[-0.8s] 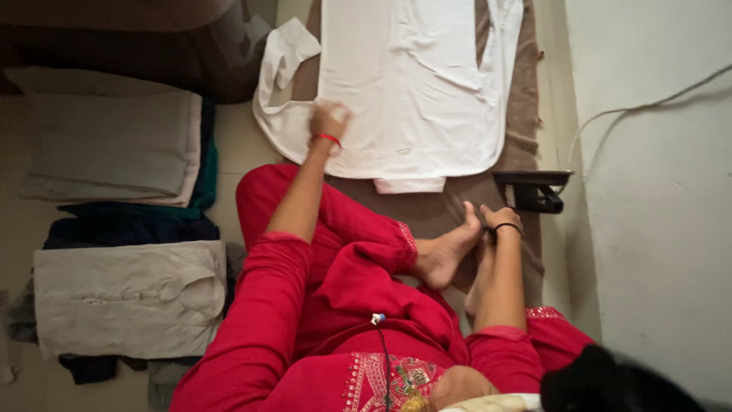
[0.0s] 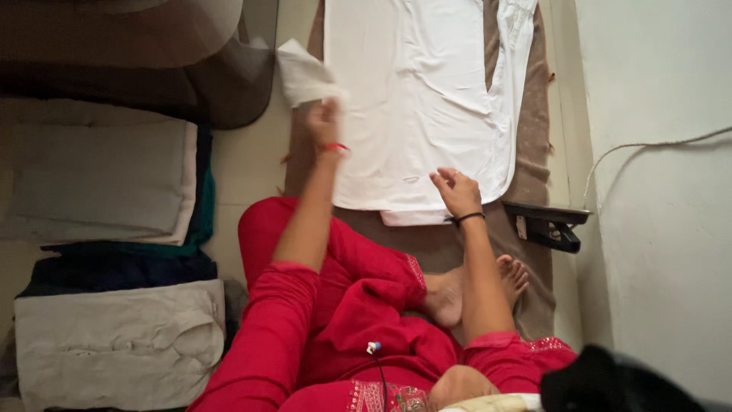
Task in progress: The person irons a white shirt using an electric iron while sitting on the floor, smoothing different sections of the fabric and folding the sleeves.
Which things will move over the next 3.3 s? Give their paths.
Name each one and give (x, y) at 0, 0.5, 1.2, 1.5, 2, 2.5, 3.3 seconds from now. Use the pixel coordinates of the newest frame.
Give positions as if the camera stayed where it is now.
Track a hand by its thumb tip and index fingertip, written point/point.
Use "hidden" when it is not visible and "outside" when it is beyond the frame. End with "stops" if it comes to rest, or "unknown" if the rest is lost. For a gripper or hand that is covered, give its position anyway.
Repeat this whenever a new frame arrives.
white long-sleeved shirt: (414, 96) (415, 86) (414, 84) (415, 81) (416, 73) (413, 63) (422, 91)
left hand: (335, 101)/(335, 104) (400, 176)/(396, 168) (366, 202)/(364, 176) (374, 201)/(376, 177) (388, 183)/(387, 169) (415, 150)/(414, 148) (389, 154)/(386, 124)
right hand: (434, 175)/(442, 170) (414, 123)/(421, 120) (462, 84)/(464, 82) (458, 87)/(477, 77) (326, 30)/(333, 5) (367, 28)/(360, 15) (480, 83)/(485, 78)

